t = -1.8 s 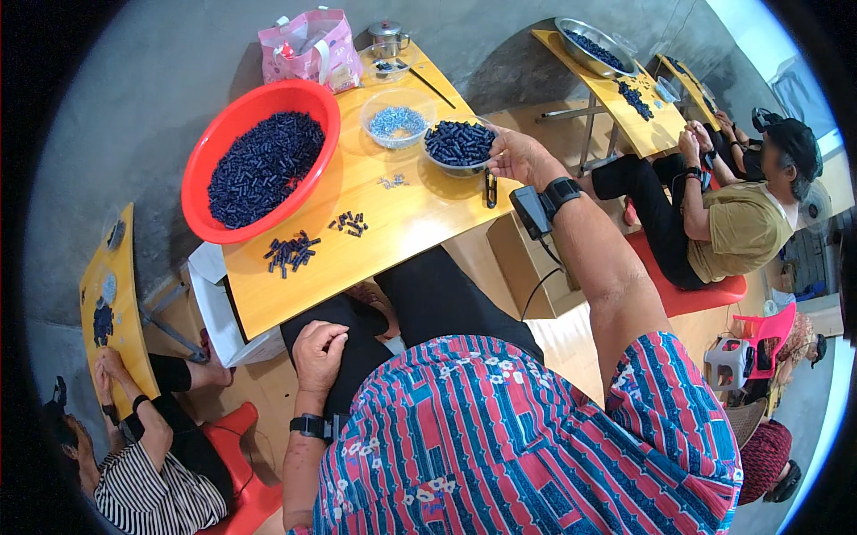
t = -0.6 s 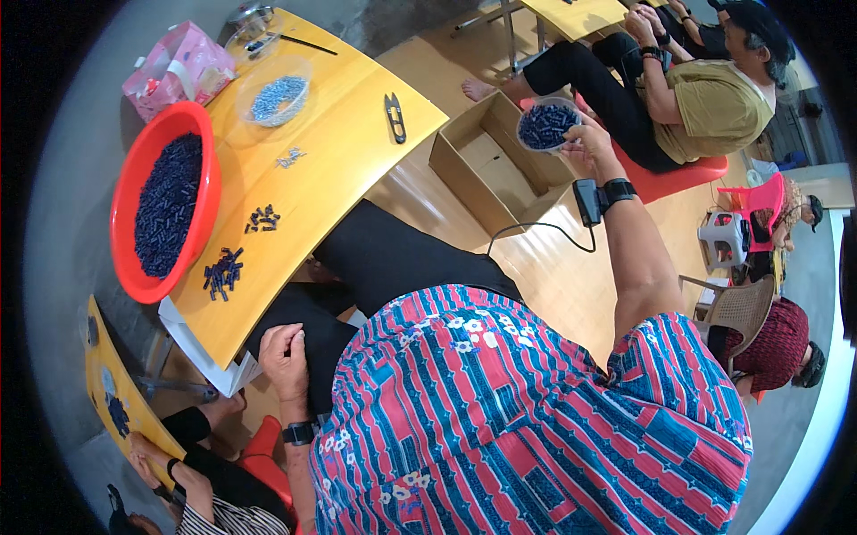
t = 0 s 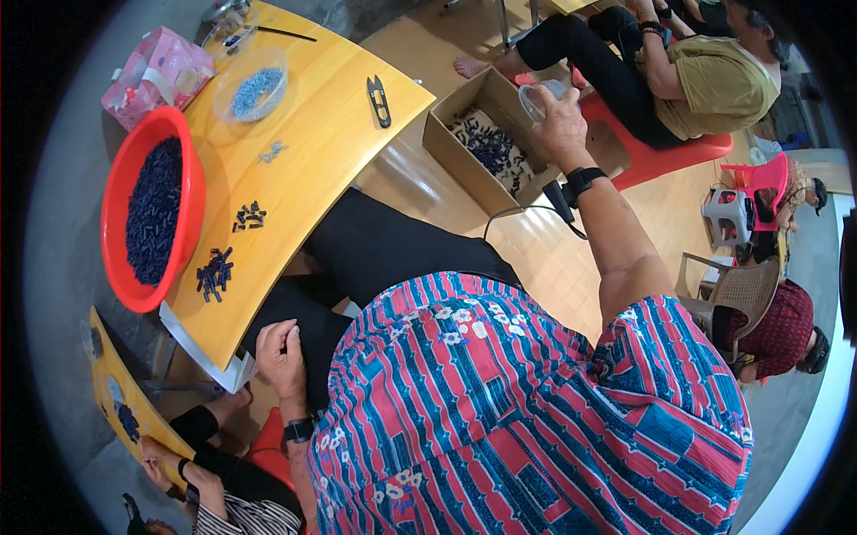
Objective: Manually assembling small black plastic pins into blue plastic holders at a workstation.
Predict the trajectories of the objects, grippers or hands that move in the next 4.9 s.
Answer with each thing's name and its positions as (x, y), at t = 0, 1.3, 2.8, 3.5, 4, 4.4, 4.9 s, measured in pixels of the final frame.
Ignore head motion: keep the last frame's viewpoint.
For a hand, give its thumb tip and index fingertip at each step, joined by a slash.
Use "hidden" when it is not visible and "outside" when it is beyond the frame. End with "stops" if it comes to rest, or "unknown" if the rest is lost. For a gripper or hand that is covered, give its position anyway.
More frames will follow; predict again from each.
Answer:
clear plastic bowl: (542, 100) (272, 116) stops
dark blue plastic holder: hidden hidden hidden hidden hidden (243, 210) (257, 315)
left hand: (293, 331)/(292, 326) (299, 328)/(298, 324) (302, 317)/(298, 315) (303, 317)/(298, 314) (304, 317)/(298, 314) (302, 319)/(297, 315) (264, 319)/(263, 307)
right hand: (544, 124)/(538, 89) (369, 66)/(385, 40) (264, 189)/(259, 188) (258, 196)/(244, 194) (256, 199)/(253, 195) (250, 214)/(234, 211) (265, 316)/(243, 320)

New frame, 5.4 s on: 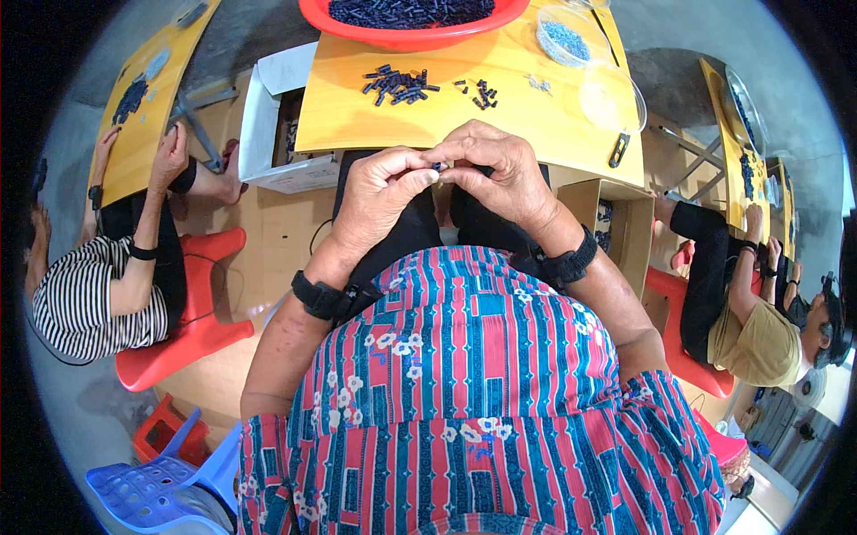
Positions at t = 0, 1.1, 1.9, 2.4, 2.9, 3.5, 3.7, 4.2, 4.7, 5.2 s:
dark blue plastic holder: (437, 167) (433, 202) (431, 200) (451, 190) (449, 188) (447, 185) (446, 184) (444, 182) (440, 186) (435, 190)
tiny light blue insert: hidden hidden hidden (463, 170) (450, 183) (448, 181) (447, 181) (445, 179) hidden hidden
left hand: (432, 177)/(431, 174) (426, 209)/(428, 200) (422, 206)/(424, 198) (445, 200)/(446, 193) (445, 198)/(445, 195) (450, 201)/(445, 205) (448, 199)/(448, 201) (441, 188)/(444, 188) (430, 189)/(432, 184) (430, 199)/(430, 191)
right hand: (448, 175)/(432, 159) (570, 121)/(569, 121) (559, 126)/(561, 129) (476, 166)/(472, 159) (461, 187)/(460, 175) (460, 207)/(459, 189) (456, 205)/(455, 190) (463, 183)/(448, 176) (457, 198)/(442, 182) (512, 140)/(518, 127)

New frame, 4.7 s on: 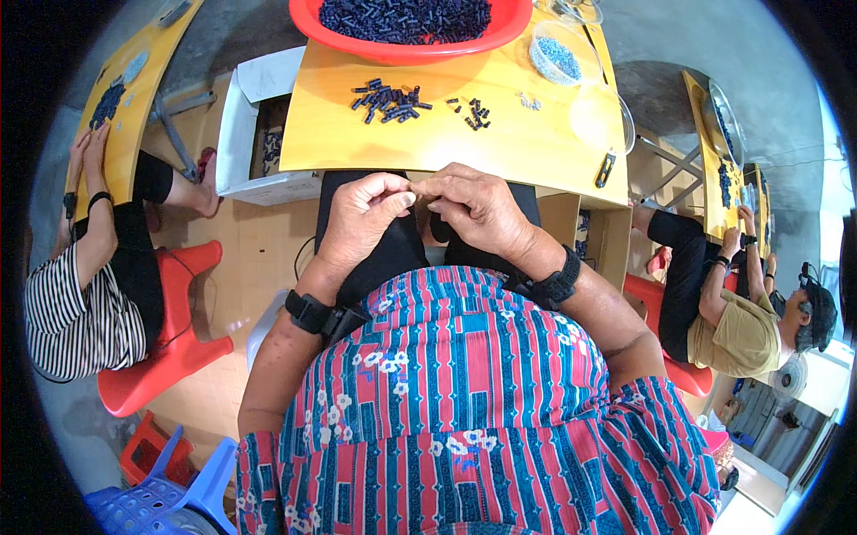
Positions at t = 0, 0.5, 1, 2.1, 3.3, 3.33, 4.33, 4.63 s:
small black plastic pin: hidden (488, 130) (482, 131) (441, 186) (436, 191) (436, 191) (432, 198) (428, 199)
left hand: (408, 198)/(410, 193) (408, 208)/(408, 200) (406, 206)/(407, 199) (419, 205)/(422, 201) (421, 209)/(423, 207) (421, 209)/(423, 207) (424, 210)/(427, 212) (422, 205)/(427, 205)
right hand: (436, 208)/(421, 192) (492, 146)/(498, 132) (493, 131)/(494, 126) (447, 188)/(438, 174) (442, 192)/(431, 183) (442, 193)/(431, 183) (440, 194)/(420, 193) (440, 194)/(416, 190)

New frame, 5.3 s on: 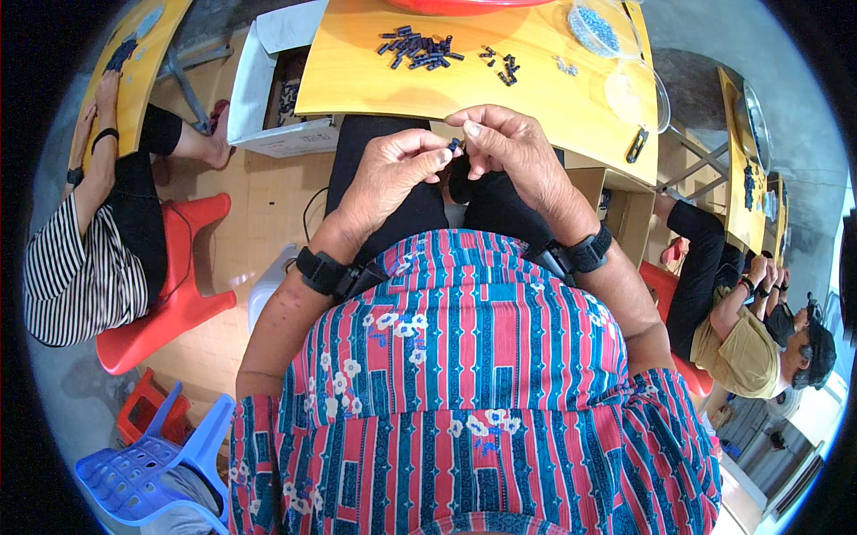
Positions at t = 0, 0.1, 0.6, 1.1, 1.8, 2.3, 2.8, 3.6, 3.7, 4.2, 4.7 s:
dark blue plastic holder: (454, 146) (453, 143) (452, 144) hidden hidden (477, 156) (475, 151) hidden hidden hidden (469, 137)
left hand: (445, 154)/(453, 152) (444, 152)/(451, 149) (443, 153)/(444, 143) (445, 148)/(444, 140) (461, 125)/(460, 118) (468, 158)/(466, 150) (469, 155)/(469, 142) (466, 156)/(466, 145) (467, 158)/(467, 147) (464, 174)/(465, 160) (455, 143)/(459, 136)
right hand: (469, 125)/(453, 128) (467, 122)/(455, 139) (461, 127)/(454, 155) (462, 126)/(452, 150) (469, 114)/(477, 120) (492, 151)/(488, 150) (486, 150)/(482, 150) (478, 148)/(481, 148) (477, 149)/(481, 151) (474, 163)/(483, 167) (478, 142)/(467, 126)

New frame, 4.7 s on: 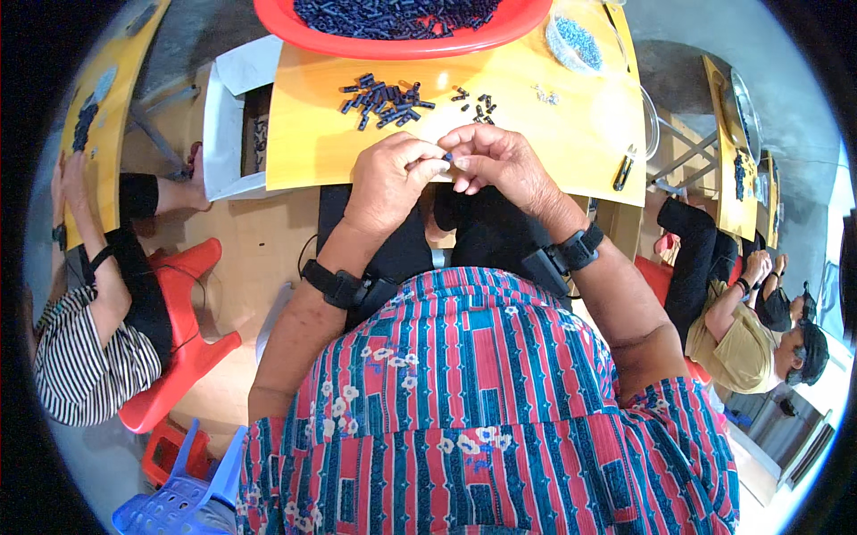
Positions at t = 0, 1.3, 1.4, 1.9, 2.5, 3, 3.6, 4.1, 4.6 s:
dark blue plastic holder: (447, 158) (444, 157) (452, 162) hidden hidden hidden hidden (619, 131) (619, 131)
dark blue plastic holder: hidden hidden hidden hidden (437, 94) (437, 94) (437, 94) (437, 94) (443, 113)
left hand: (434, 165)/(438, 158) (426, 147)/(438, 156) (436, 151)/(445, 159) (415, 167)/(421, 160) (396, 194)/(400, 188) (406, 211)/(409, 203) (407, 220)/(412, 213) (410, 222)/(415, 215) (415, 216)/(417, 209)
right hand: (457, 163)/(445, 147) (442, 163)/(433, 140) (445, 166)/(438, 144) (511, 119)/(521, 98) (587, 87)/(588, 75) (535, 84)/(532, 77) (559, 70)/(558, 63) (463, 119)/(460, 105) (464, 112)/(460, 97)

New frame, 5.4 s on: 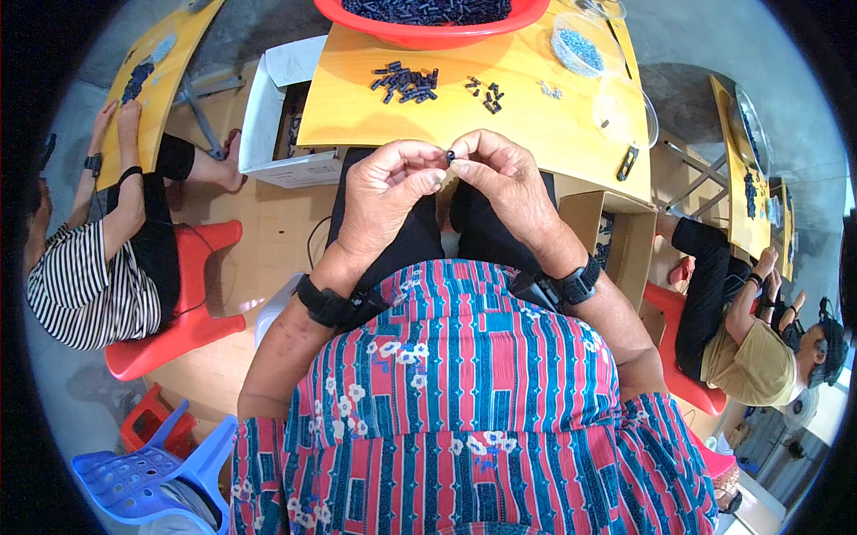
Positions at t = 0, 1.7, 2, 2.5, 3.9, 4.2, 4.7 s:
dark blue plastic holder: (449, 156) (459, 195) (454, 199) (450, 195) (441, 184) (438, 185) (433, 180)
tiny light blue insert: hidden hidden hidden hidden (555, 107) (492, 146) (448, 176)
left hand: (437, 176)/(438, 157) (428, 214)/(430, 205) (426, 215)/(426, 208) (425, 211)/(426, 200) (434, 194)/(435, 186) (435, 192)/(435, 184) (438, 188)/(436, 183)
right hand: (457, 162)/(453, 160) (557, 137)/(562, 115) (555, 136)/(560, 117) (560, 129)/(555, 119) (565, 128)/(556, 112) (503, 149)/(489, 145) (453, 171)/(443, 170)

